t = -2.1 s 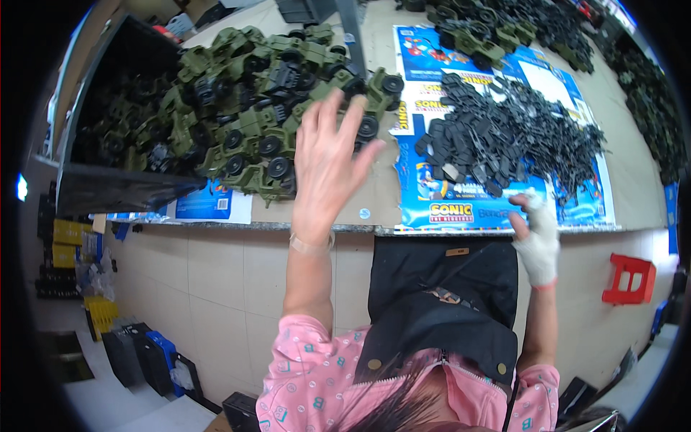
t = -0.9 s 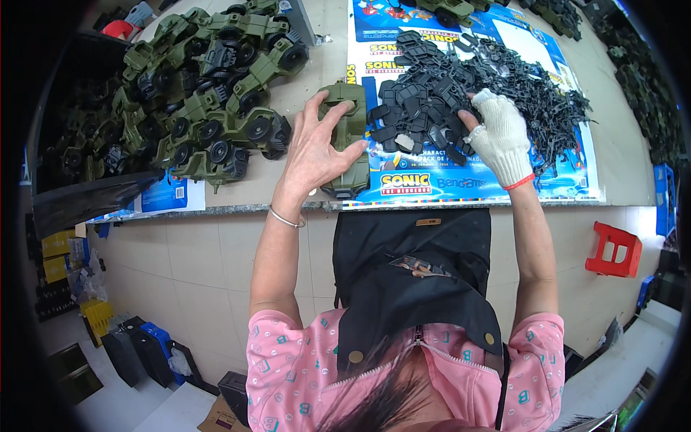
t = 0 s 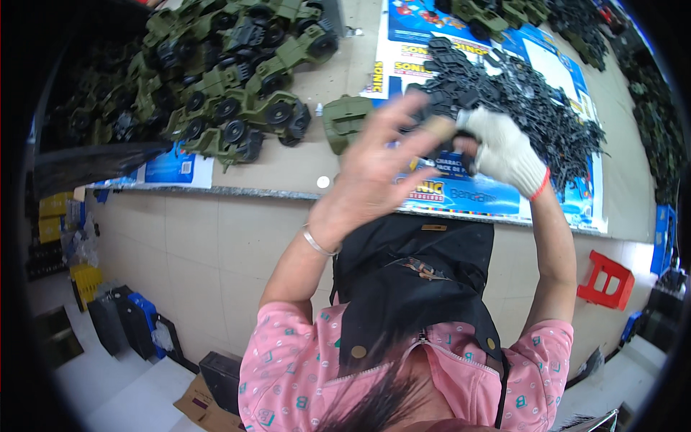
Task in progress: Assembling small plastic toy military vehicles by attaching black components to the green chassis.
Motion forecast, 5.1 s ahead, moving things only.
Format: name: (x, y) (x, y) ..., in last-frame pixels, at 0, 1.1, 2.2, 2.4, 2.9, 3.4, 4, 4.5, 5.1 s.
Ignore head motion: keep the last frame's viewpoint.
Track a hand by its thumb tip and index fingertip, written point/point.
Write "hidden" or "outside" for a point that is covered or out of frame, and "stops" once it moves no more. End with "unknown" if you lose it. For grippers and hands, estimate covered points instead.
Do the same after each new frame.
green toy military vehicle: (350, 127) (354, 170) (371, 170) (373, 171) (376, 175) (377, 168) (400, 169) (413, 167) (412, 162)
black plastic seat piece: (459, 135) (395, 129) (390, 115) (389, 114) (377, 119) (381, 115) (382, 115) (393, 113) (399, 109)
left hand: (427, 172)/(442, 127) (353, 160)/(363, 158) (362, 140)/(365, 120) (363, 141)/(366, 121) (370, 143)/(361, 129) (358, 151)/(366, 108) (371, 156)/(366, 120) (391, 159)/(377, 125) (398, 159)/(381, 125)
right hand: (457, 145)/(454, 130) (409, 125)/(402, 121) (401, 123)/(403, 121) (398, 128)/(403, 120) (392, 136)/(396, 125) (399, 146)/(413, 123) (534, 158)/(541, 141) (423, 124)/(414, 122) (410, 124)/(412, 126)

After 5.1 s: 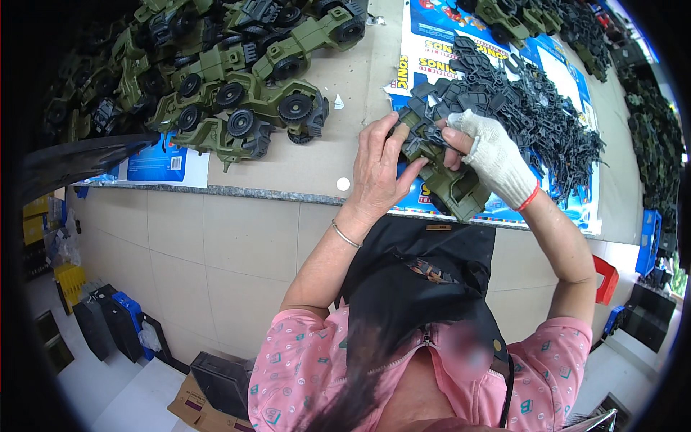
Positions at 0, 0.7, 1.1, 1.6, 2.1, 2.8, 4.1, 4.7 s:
green toy military vehicle: (443, 171) (451, 203) (431, 165) (539, 35) (578, 95) stops
green toy military vehicle: (313, 41) (313, 41) (313, 41) (313, 41) (318, 25) (393, 154) (409, 179) (404, 182)
black plastic seat piece: (424, 110) (410, 115) (401, 118) hidden hidden hidden hidden hidden
black plastic seat piece: hidden hidden hidden hidden hidden hidden (433, 118) (407, 124)
left hand: (418, 163)/(408, 127) (426, 180)/(407, 140) (417, 161)/(384, 121) (317, 94)/(294, 74) (318, 44)/(318, 3) (397, 136)/(369, 104) (417, 147)/(408, 105) (399, 173)/(391, 122)
right hand: (443, 130)/(437, 130) (398, 151)/(392, 123) (422, 159)/(433, 79) (556, 34)/(554, 37) (509, 173)/(516, 158) (458, 109)/(461, 103) (442, 133)/(438, 127) (428, 134)/(435, 123)

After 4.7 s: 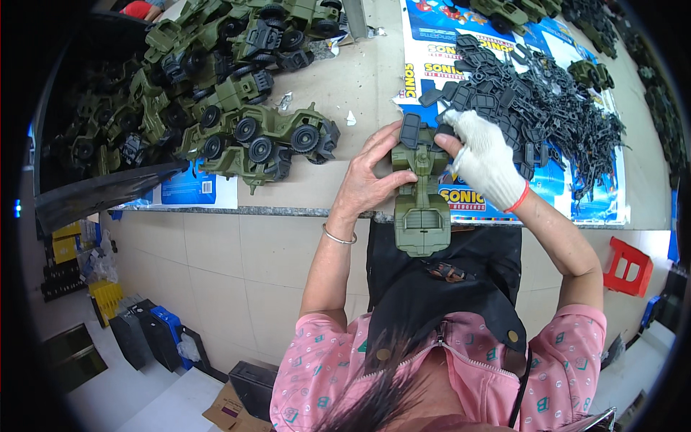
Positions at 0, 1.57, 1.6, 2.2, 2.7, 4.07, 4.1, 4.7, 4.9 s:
green toy military vehicle: (421, 189) (450, 167) (451, 167) (461, 162) (482, 198) (563, 55) stops
green toy military vehicle: (285, 130) (285, 130) (285, 130) (285, 130) (285, 130) (369, 134) (378, 143) (372, 135) (372, 135)
black plastic seat piece: (418, 132) (431, 112) (431, 112) (430, 112) hidden hidden hidden hidden hidden
black plastic seat piece: hidden hidden hidden hidden hidden hidden hidden (444, 125) (459, 151)
left hand: (415, 181)/(402, 132) (431, 166)/(410, 128) (431, 166)/(411, 129) (435, 163)/(414, 129) (449, 177)/(423, 126) (404, 172)/(361, 145) (415, 184)/(375, 166) (435, 131)/(431, 104) (438, 169)/(446, 158)
right hand: (439, 139)/(446, 127) (451, 149)/(455, 130) (446, 150)/(451, 131) (438, 143)/(449, 130) (397, 161)/(385, 121) (457, 102)/(457, 95) (443, 100)/(444, 93) (438, 150)/(433, 135) (464, 159)/(465, 122)

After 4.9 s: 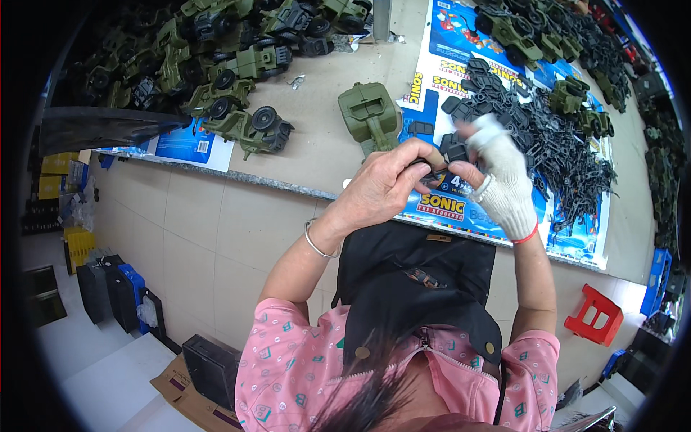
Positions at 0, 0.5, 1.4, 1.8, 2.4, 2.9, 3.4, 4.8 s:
green toy military vehicle: (375, 127) (382, 147) (420, 169) (422, 178) (420, 178) (417, 177) (435, 174) (445, 190)
black plastic seat piece: (449, 158) (449, 109) (442, 111) (433, 121) (432, 125) (416, 123) (426, 121) hidden
left hand: (426, 169)/(436, 162) (367, 146)/(349, 114) (413, 148)/(416, 118) (410, 153)/(410, 128) (410, 154)/(410, 130) (401, 153)/(389, 114) (406, 159)/(413, 117) (431, 175)/(420, 129)
right hand: (452, 165)/(460, 133) (450, 117)/(446, 115) (453, 117)/(448, 113) (445, 131)/(453, 130) (442, 133)/(447, 128) (436, 144)/(440, 128) (520, 141)/(527, 137) (406, 139)/(417, 126)

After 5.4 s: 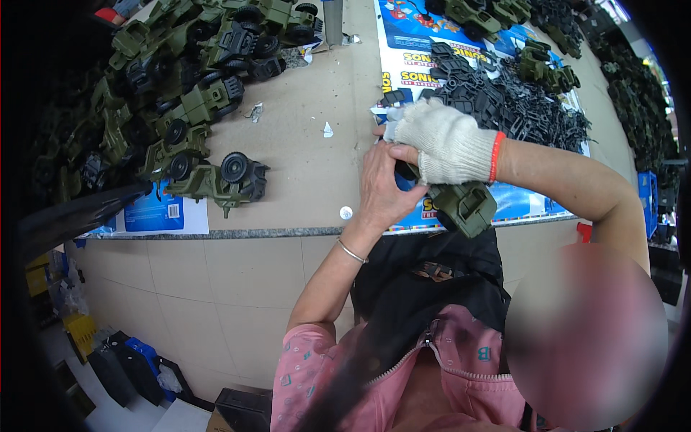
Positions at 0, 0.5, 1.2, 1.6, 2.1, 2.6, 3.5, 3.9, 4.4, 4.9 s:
green toy military vehicle: (449, 197) (449, 183) (473, 10) (487, 22) stops
green toy military vehicle: (240, 35) (240, 35) (219, 39) (233, 47) (411, 138) (404, 144) (409, 146) (418, 183) (410, 188) (410, 190)
black plastic seat piece: hidden hidden hidden hidden (422, 61) (470, 165) (493, 123) (441, 144) (406, 129) (400, 136)
left hand: (424, 179)/(404, 147) (415, 157)/(385, 125) (249, 49)/(210, 30) (259, 47)/(219, 30) (392, 209)/(437, 188) (443, 179)/(462, 156) (376, 199)/(391, 167) (384, 190)/(388, 140) (395, 175)/(387, 130) (396, 179)/(373, 111)
right hand: (398, 155)/(388, 137) (398, 123)/(396, 82) (482, 22)/(484, 8) (425, 106)/(416, 88) (425, 67)/(423, 53) (490, 181)/(464, 145) (505, 133)/(493, 126) (451, 147)/(438, 141) (421, 136)/(417, 129) (422, 160)/(424, 145)

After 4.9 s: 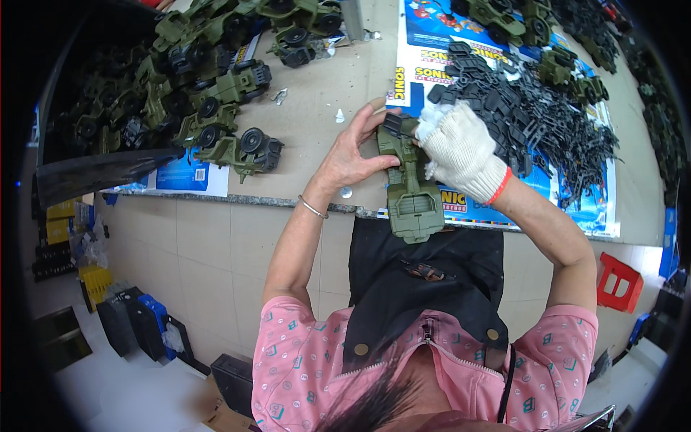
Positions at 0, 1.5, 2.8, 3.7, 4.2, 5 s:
green toy military vehicle: (409, 179) (427, 171) outside (448, 20) stops
green toy military vehicle: hidden hidden hidden (382, 142) (393, 152) (393, 152)
left hand: (395, 167)/(379, 102) (405, 161)/(384, 125) outside (393, 207)/(406, 198) (422, 187)/(438, 158) (446, 81)/(447, 93)
right hand: (419, 150)/(421, 135) (413, 140)/(426, 129) (518, 137)/(520, 120) (457, 99)/(468, 88) (468, 86)/(464, 74) (473, 89)/(469, 75)

